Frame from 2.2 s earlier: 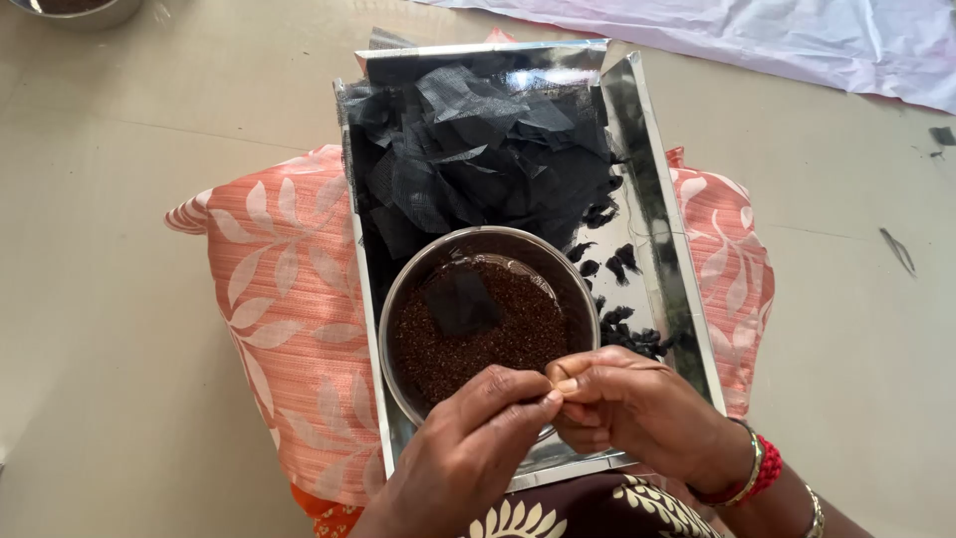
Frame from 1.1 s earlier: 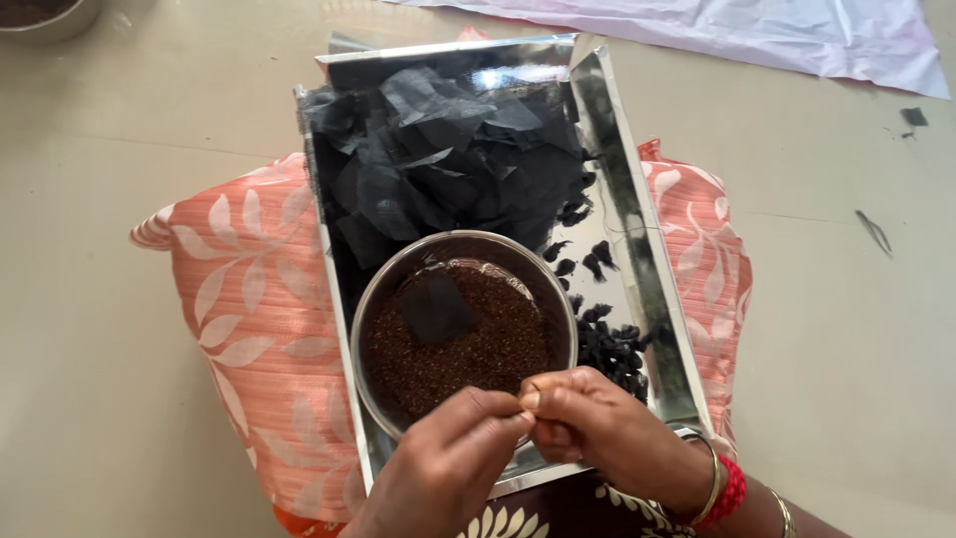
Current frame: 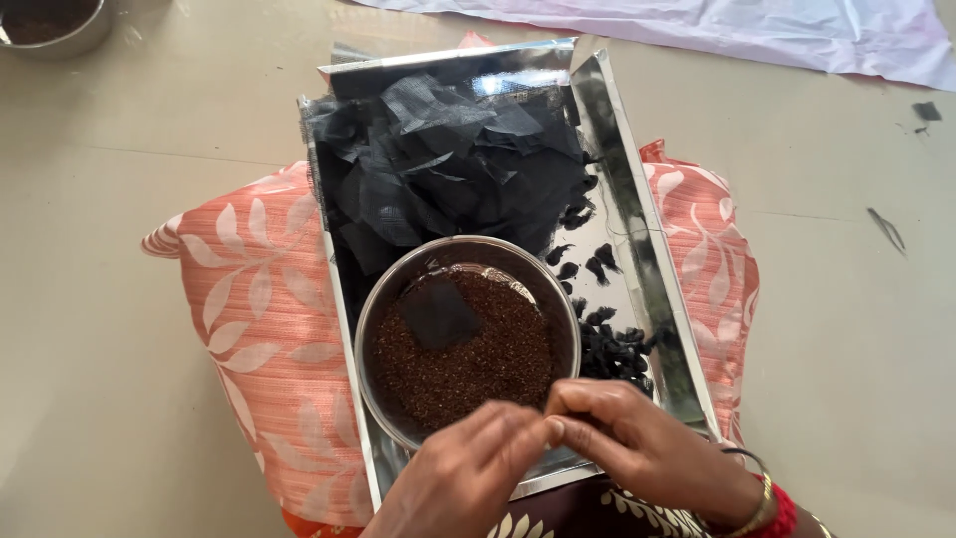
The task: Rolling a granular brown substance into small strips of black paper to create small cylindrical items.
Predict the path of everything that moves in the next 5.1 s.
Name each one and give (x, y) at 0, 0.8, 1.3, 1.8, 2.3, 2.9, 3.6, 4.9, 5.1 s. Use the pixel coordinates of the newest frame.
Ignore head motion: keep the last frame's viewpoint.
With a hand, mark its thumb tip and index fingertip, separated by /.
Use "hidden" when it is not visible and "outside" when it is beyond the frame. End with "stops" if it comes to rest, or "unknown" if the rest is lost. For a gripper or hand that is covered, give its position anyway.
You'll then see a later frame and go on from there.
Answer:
black paper square: (439, 315) (455, 302) (477, 337) (478, 333) (487, 343) (487, 354) (485, 352) (485, 363) (497, 379)
left hand: (533, 458)/(552, 412) (473, 328)/(450, 289) (481, 359)/(472, 324) (484, 358)/(485, 337) (469, 351)/(468, 351) (451, 340)/(459, 342) (440, 327)/(448, 323) (463, 350)/(482, 333) (490, 359)/(518, 350)
right hand: (547, 428)/(563, 440) (565, 354)/(560, 332) (500, 354)/(478, 316) (497, 359)/(483, 334) (507, 342)/(499, 326) (518, 337)/(506, 334) (536, 344)/(515, 326) (528, 377)/(523, 365) (510, 376)/(501, 362)

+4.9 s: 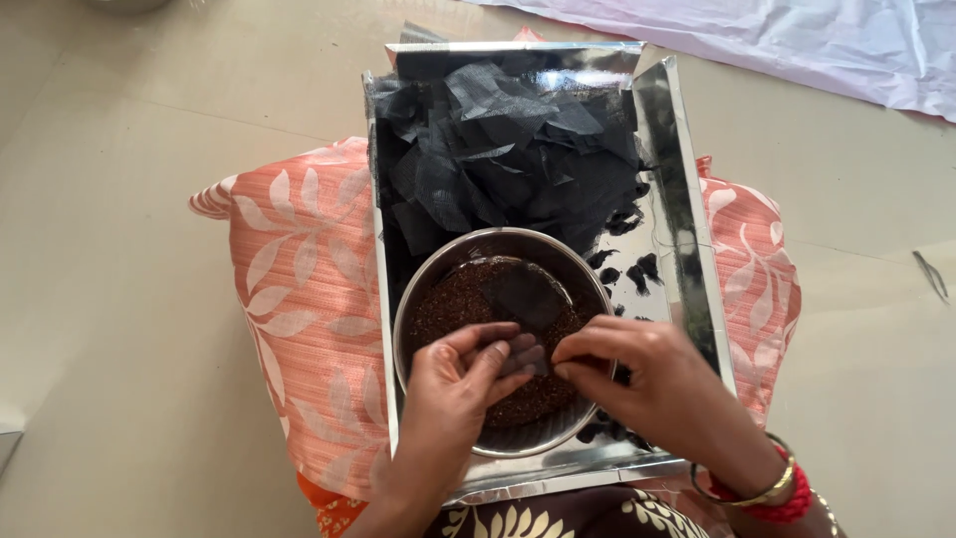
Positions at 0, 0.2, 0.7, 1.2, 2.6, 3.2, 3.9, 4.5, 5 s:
black paper square: (521, 356) (534, 373) (532, 370) (537, 367) (537, 360) (543, 351) (549, 359) stops
left hand: (502, 340)/(521, 325) (529, 352)/(555, 346) (521, 353)/(548, 345) (518, 352)/(543, 339) (523, 372)/(529, 349) (541, 359)/(519, 342) (549, 364)/(541, 360) (551, 380)/(544, 351) (540, 376)/(545, 359)
right hand: (566, 373)/(561, 361) (549, 370)/(541, 355) (553, 364)/(542, 351) (562, 360)/(552, 343) (568, 369)/(560, 361) (561, 368)/(547, 342) (565, 378)/(556, 354) (577, 361)/(568, 347) (569, 396)/(559, 337)

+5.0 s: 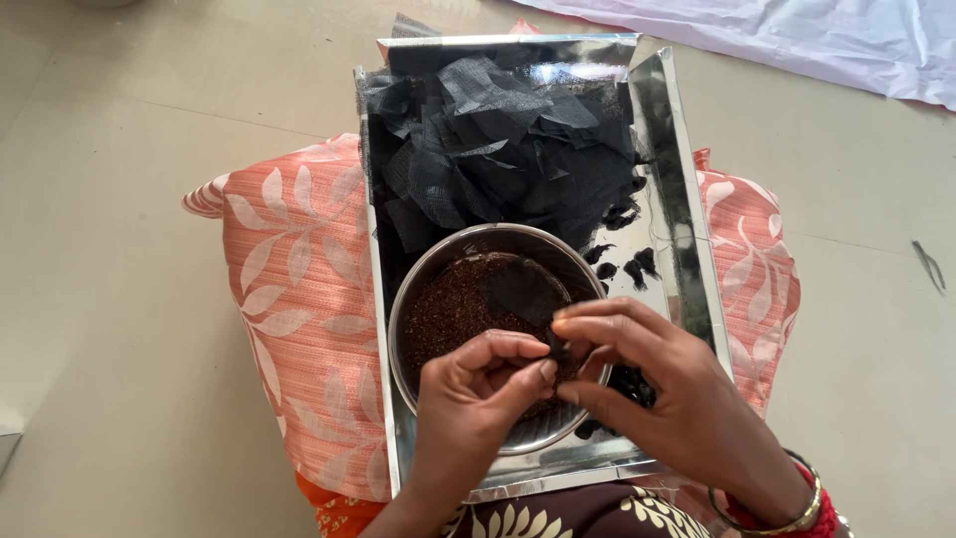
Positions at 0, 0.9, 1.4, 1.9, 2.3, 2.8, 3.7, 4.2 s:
black paper square: (556, 351) (565, 382) (568, 367) (570, 386) (570, 377) (572, 384) (567, 373) hidden
left hand: (543, 371)/(548, 354) (557, 397)/(561, 382) (552, 382)/(555, 369) (560, 397)/(565, 385) (554, 383)/(559, 338) (570, 421)/(575, 397) (551, 376)/(565, 372) (577, 390)/(580, 361)
right hand: (572, 391)/(562, 332) (584, 392)/(584, 379) (574, 395)/(568, 357) (582, 397)/(583, 384) (586, 384)/(587, 374) (584, 385)/(576, 392) (580, 378)/(582, 373) (621, 374)/(619, 364)

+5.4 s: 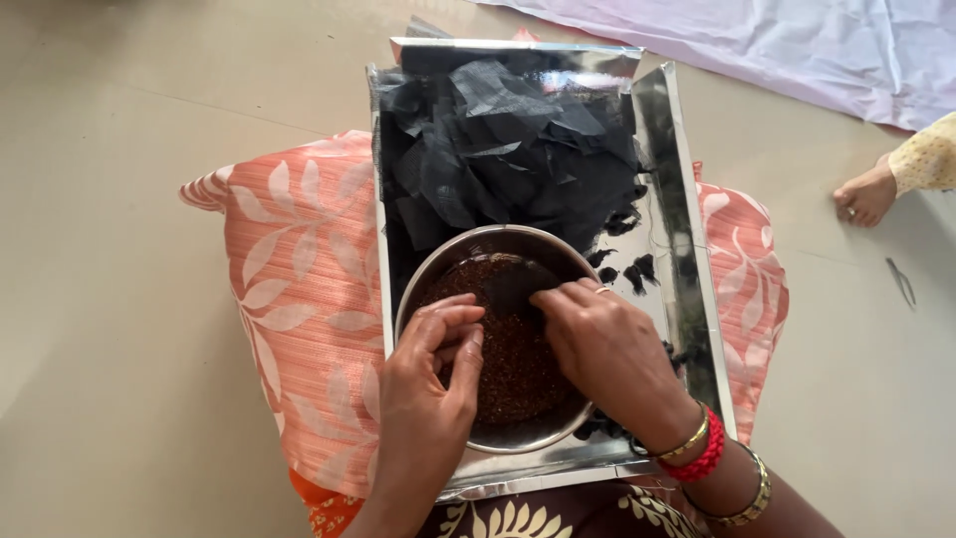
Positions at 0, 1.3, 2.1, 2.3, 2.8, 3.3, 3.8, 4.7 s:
black paper square: (517, 290) (574, 316) hidden hidden hidden hidden hidden hidden
left hand: (477, 336)/(483, 314) (510, 326)/(502, 314) (525, 499)/(517, 482) (523, 535)/(514, 512) (529, 524)/(533, 494) (525, 524)/(536, 490) outside/(535, 528) outside/(522, 535)
right hand: (549, 322)/(542, 299) (603, 321)/(590, 299) (583, 416)/(568, 392) (588, 430)/(567, 397) (565, 441)/(555, 422) (552, 454)/(540, 432) (557, 511)/(528, 473) (562, 515)/(531, 472)

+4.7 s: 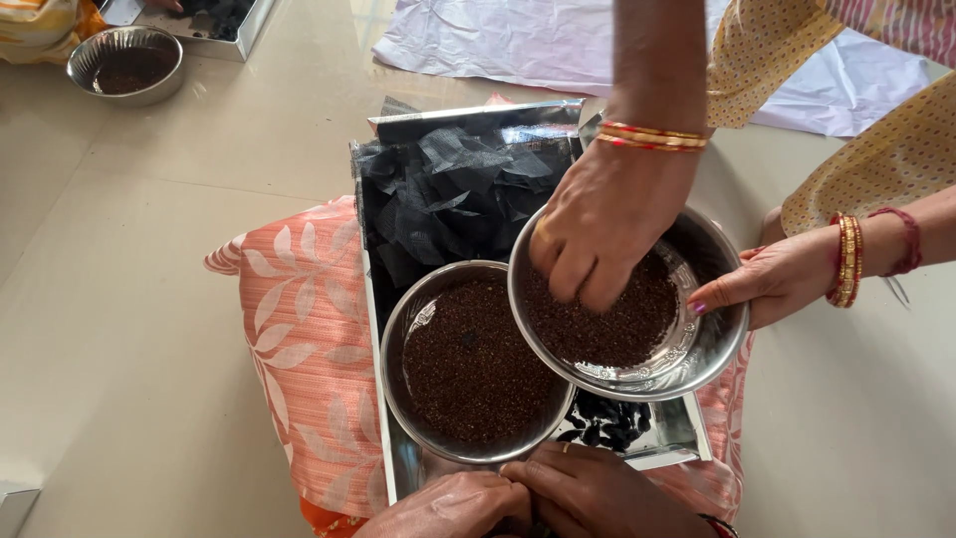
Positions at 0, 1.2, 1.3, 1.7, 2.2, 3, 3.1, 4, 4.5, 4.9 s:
black paper square: hidden hidden hidden hidden hidden (472, 375) (478, 377) (479, 312) (489, 235) (489, 235)
left hand: (515, 534)/(504, 528) outside/(507, 529) outside/(514, 527) outside/(508, 531) (512, 522)/(508, 506) (502, 514)/(499, 504) (505, 510)/(499, 499) (503, 507)/(498, 491) stops
right hand: (539, 507)/(509, 470) (535, 501)/(500, 460) (538, 501)/(501, 459) (536, 500)/(501, 456) (510, 404)/(494, 364) (487, 335)/(482, 316) (490, 337)/(484, 323) (507, 304)/(498, 289) (504, 253)/(497, 240) (466, 362)/(446, 339)

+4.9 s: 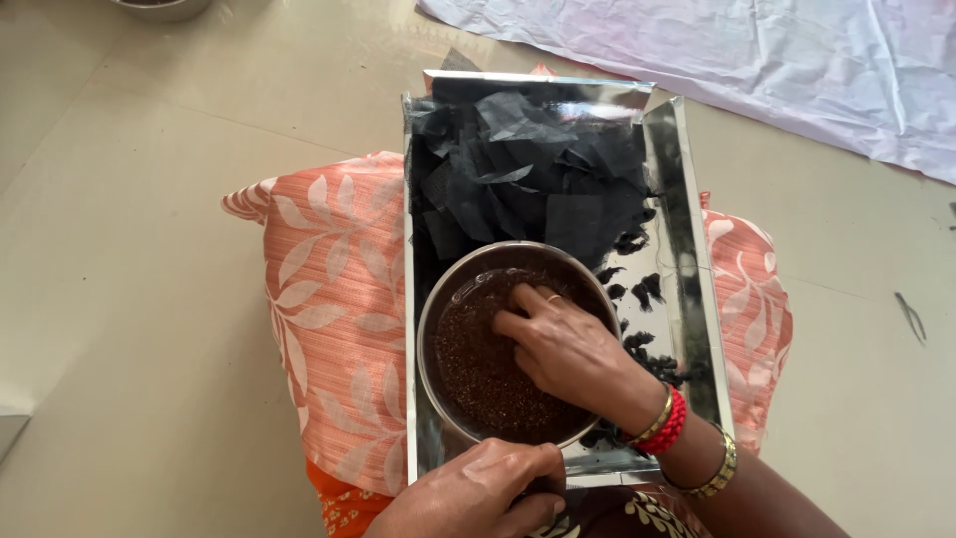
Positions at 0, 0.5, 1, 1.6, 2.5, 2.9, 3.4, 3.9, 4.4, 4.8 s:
black paper square: hidden (515, 332) (499, 342) (559, 297) (577, 222) (577, 222) (577, 222) (577, 222) hidden hidden
black paper square: hidden hidden hidden hidden (510, 315) (492, 315) (497, 303) (530, 298) (597, 216) (597, 216)
left hand: (553, 508)/(551, 493) (556, 512)/(553, 496) (558, 512)/(550, 496) (555, 501)/(548, 483) (559, 483)/(550, 474) stops
right hand: (518, 351)/(499, 325) (547, 323)/(548, 291) (518, 378)/(506, 315) (572, 309)/(562, 294) (541, 327)/(531, 284) (525, 329)/(508, 308) (503, 335)/(497, 304) (549, 294)/(540, 271) (549, 382)/(538, 310) (529, 339)/(515, 321)

